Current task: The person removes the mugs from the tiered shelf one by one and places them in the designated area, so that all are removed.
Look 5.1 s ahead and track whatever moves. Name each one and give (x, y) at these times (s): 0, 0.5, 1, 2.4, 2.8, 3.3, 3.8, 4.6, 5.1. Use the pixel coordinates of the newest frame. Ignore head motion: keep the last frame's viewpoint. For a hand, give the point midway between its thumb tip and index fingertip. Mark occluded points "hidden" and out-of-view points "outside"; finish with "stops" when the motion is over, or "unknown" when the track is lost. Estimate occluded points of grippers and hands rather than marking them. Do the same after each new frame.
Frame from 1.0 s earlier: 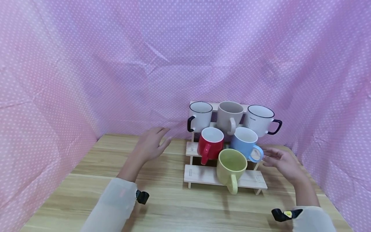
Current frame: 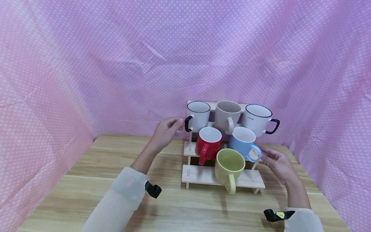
white mug with black rim and handle: (198, 115) (198, 116) (198, 115) (178, 116) (161, 117) (145, 122) (135, 127) (129, 134) (129, 135)
left hand: (182, 121) (188, 119) (190, 119) (165, 121) (150, 123) (134, 128) (125, 133) (117, 141) (116, 141)

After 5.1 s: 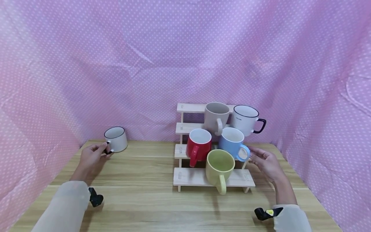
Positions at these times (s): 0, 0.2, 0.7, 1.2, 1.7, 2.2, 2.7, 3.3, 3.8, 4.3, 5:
left hand: (104, 148) (101, 144) (105, 129) (129, 126) (153, 135) (173, 144) (187, 154) (196, 160) (199, 158) (197, 155) (190, 154)

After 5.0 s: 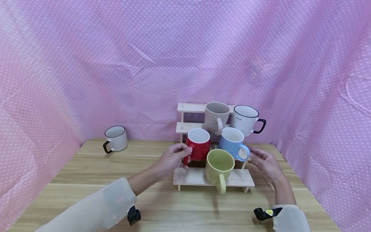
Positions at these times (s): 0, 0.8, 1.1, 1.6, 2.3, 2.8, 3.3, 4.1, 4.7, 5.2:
red mug: (198, 144) (187, 144) (174, 142) (158, 140) (148, 138) (145, 140) (142, 141) (138, 140) stops
left hand: (190, 153) (176, 153) (163, 151) (146, 150) (140, 147) (137, 146) (134, 146) (129, 144) stops

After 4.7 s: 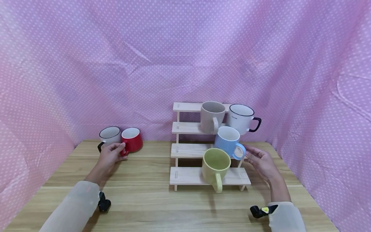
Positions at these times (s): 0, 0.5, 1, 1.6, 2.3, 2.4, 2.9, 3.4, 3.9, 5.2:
left hand: (122, 146) (122, 147) (121, 146) (120, 136) (140, 123) (144, 122) (163, 120) (180, 123) (194, 127) (213, 129)

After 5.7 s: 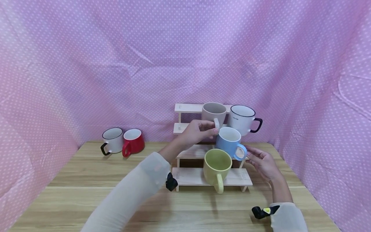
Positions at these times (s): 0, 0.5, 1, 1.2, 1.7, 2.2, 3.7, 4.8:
gray mug: (214, 117) (213, 117) (212, 118) (212, 118) (211, 119) (206, 119) (153, 112) (157, 134)
left hand: (217, 129) (217, 129) (210, 126) (208, 126) (203, 126) (197, 126) (144, 119) (151, 139)

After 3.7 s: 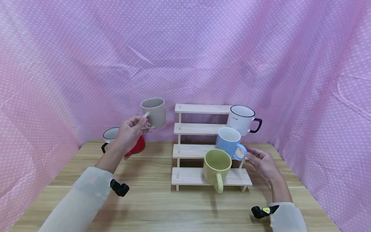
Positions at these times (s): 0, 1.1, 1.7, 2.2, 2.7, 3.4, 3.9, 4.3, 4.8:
gray mug: (154, 113) (158, 134) (156, 138) stops
left hand: (145, 120) (152, 140) (150, 144) (147, 145) (148, 146) (149, 146) (145, 142) (147, 129) (175, 117)

